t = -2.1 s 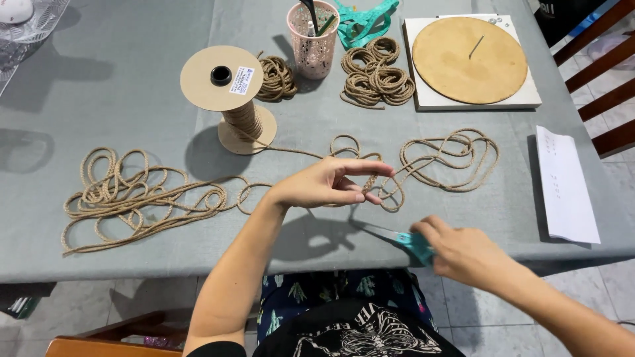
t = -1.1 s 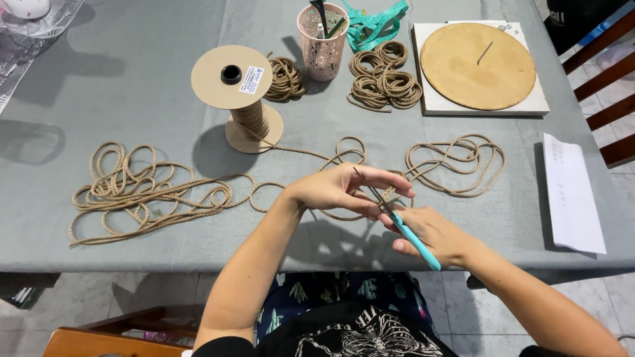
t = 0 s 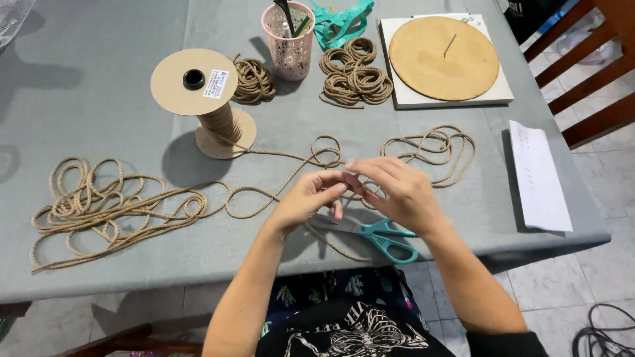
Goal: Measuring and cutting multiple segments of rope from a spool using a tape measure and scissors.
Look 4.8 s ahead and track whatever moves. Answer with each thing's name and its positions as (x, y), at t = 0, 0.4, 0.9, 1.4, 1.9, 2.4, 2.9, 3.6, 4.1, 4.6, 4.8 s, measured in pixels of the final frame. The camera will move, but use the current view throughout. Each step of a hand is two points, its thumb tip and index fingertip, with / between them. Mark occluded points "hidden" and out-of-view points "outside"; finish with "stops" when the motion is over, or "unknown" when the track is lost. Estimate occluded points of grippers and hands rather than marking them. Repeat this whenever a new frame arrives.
tan rope guide length: (454, 178) (454, 178) (454, 178) (454, 178) (454, 178) (454, 178) (454, 178) (454, 178) (454, 178) (454, 178) (384, 196)
tan rope segment: (417, 151) (398, 162) (405, 161) (389, 168) (327, 170) (363, 191) (366, 192) (395, 194) (434, 132) (409, 137) (414, 136)
left hand: (346, 187)/(357, 180) (307, 175)/(310, 162) (327, 160)/(355, 162) (356, 176)/(365, 201) (317, 156)/(349, 163) (362, 182)/(372, 199) (364, 186)/(363, 208) (393, 178)/(398, 194) (400, 196)/(410, 183) (315, 232)/(317, 223) (354, 263)/(348, 256)
right hand: (360, 185)/(354, 170) (379, 165)/(370, 161) (355, 195)/(354, 197) (374, 178)/(373, 175) (350, 204)/(358, 206) (372, 185)/(374, 187) (362, 201)/(365, 199) (398, 186)/(400, 186) (443, 109)/(440, 123) (400, 134)/(402, 127) (316, 189)/(325, 182)

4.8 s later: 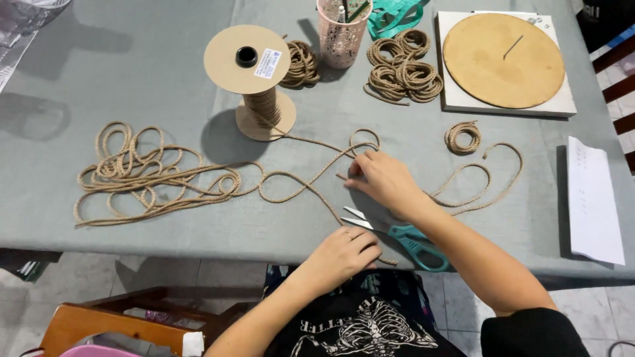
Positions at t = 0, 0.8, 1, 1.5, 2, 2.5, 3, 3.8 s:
tan rope guide length: (442, 201) (467, 216) (464, 219) (473, 226) (444, 160) (435, 195) (504, 146) (509, 210)
left hand: (379, 263)/(374, 254) (391, 181)/(389, 177) (401, 184)/(398, 177) (402, 186)/(397, 207) (299, 158)/(302, 176) (400, 151)/(384, 172) (310, 139)/(304, 160) (404, 145)/(404, 163)
right hand: (347, 182)/(357, 177) (406, 180)/(407, 177) (406, 178)/(403, 177) (420, 160)/(396, 172) outside (446, 156)/(433, 172) outside (415, 143)/(413, 161)

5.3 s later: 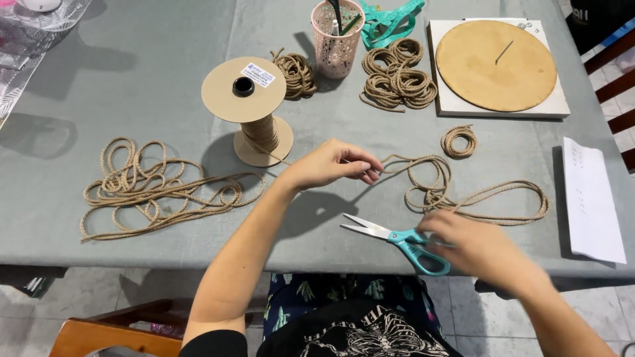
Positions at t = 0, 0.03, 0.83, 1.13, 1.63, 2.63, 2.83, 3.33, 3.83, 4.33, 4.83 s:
teal-handled scissors: (402, 239) (402, 239) (412, 234) (398, 216) (375, 197) (386, 234) stops
tan rope guide length: (466, 201) (467, 202) (456, 216) (450, 219) (444, 218) (464, 205) (467, 204) (441, 170) stops
tan rope segment: hidden hidden hidden hidden (419, 189) (419, 180) (404, 192) (464, 201) (451, 210) (398, 195) (373, 179)
left hand: (369, 169)/(383, 171) (369, 169)/(383, 170) (353, 178)/(379, 156) (350, 179)/(377, 155) (351, 184)/(378, 160) (356, 155)/(370, 151) (373, 175)/(384, 162) (380, 186)/(391, 197) (369, 158)/(389, 172) (386, 189)/(397, 196) (356, 167)/(387, 173)
right hand: (436, 245)/(425, 226) (429, 259)/(417, 239) (406, 255)/(410, 240) (391, 233)/(399, 229) (363, 208)/(371, 206) (409, 254)/(397, 223) (379, 180)/(378, 168) (379, 189)/(375, 187) (377, 213)/(386, 215) (404, 185)/(404, 181) (384, 207)/(389, 213)

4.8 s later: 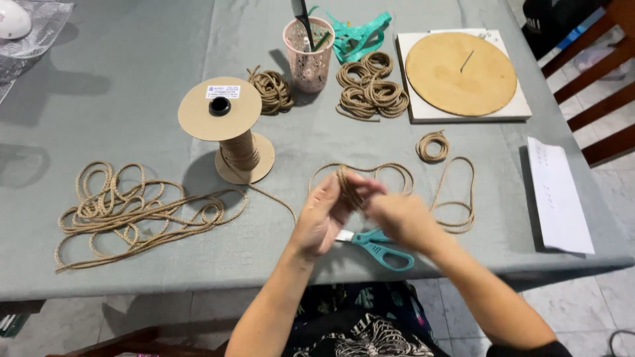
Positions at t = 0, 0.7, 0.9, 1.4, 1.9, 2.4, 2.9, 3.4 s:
tan rope guide length: (407, 180) (407, 180) (407, 180) (407, 180) (407, 180) (377, 184) (392, 224) (410, 224)
tan rope segment: (351, 188) (362, 202) (346, 178) (381, 202) (433, 141) stops
left hand: (335, 178)/(366, 182) (350, 199)/(373, 215) (332, 179)/(357, 181) (375, 198)/(370, 218) (316, 211)/(325, 197) (286, 231)/(289, 232) (326, 169)/(333, 164) (364, 166)/(366, 165)
right hand: (366, 214)/(372, 220) (373, 204)/(371, 206) (359, 216)/(362, 213) (372, 207)/(371, 188) (437, 125)/(439, 124) (332, 181)/(323, 177) (353, 171)/(347, 157) (362, 168)/(361, 159)

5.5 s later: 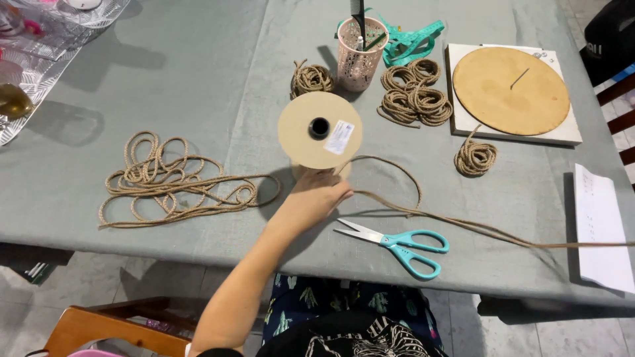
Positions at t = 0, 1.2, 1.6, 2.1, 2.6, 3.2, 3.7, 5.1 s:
teal-handled scissors: (396, 243) (396, 243) (396, 243) (396, 243) (396, 243) (396, 243) (396, 243) (418, 225)
cardboard spool of rope: (320, 147) (332, 146) (332, 151) (350, 150) stops
tan rope guide length: (466, 226) (459, 179) (478, 169) (493, 180) (489, 194) (493, 190) (490, 188) (482, 189)
left hand: (354, 191)/(346, 190) (315, 180)/(319, 179) (329, 195)/(316, 200) (331, 207)/(341, 200) (370, 200)/(380, 203) (370, 201)/(391, 193) (380, 197)/(393, 199) (387, 207)/(408, 190)

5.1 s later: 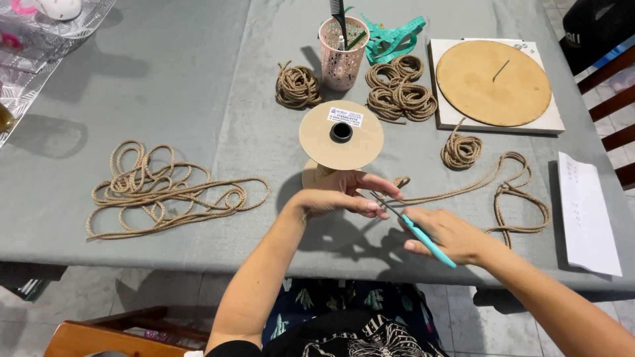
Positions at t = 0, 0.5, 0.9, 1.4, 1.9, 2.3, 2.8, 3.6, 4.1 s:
teal-handled scissors: (409, 223) (402, 220) (409, 237) stops
tan rope segment: (511, 193) (510, 194) (512, 190) (516, 194) (507, 213) (505, 219) (424, 229) (419, 233) (409, 220)
left hand: (377, 207)/(397, 189) (375, 208)/(396, 187) (375, 192)/(387, 188) (376, 199)/(384, 191) (389, 198)/(411, 206) (392, 202)/(408, 225) (413, 226)/(423, 250) (410, 221)/(430, 236) (406, 221)/(406, 239)
right hand: (405, 246)/(399, 226) (394, 239)/(402, 230) (432, 248)/(420, 225) (443, 195)/(433, 191) (399, 227)/(400, 228) (399, 244)/(400, 245) (427, 227)/(428, 227) (423, 222)/(424, 223) (403, 230)/(409, 228)

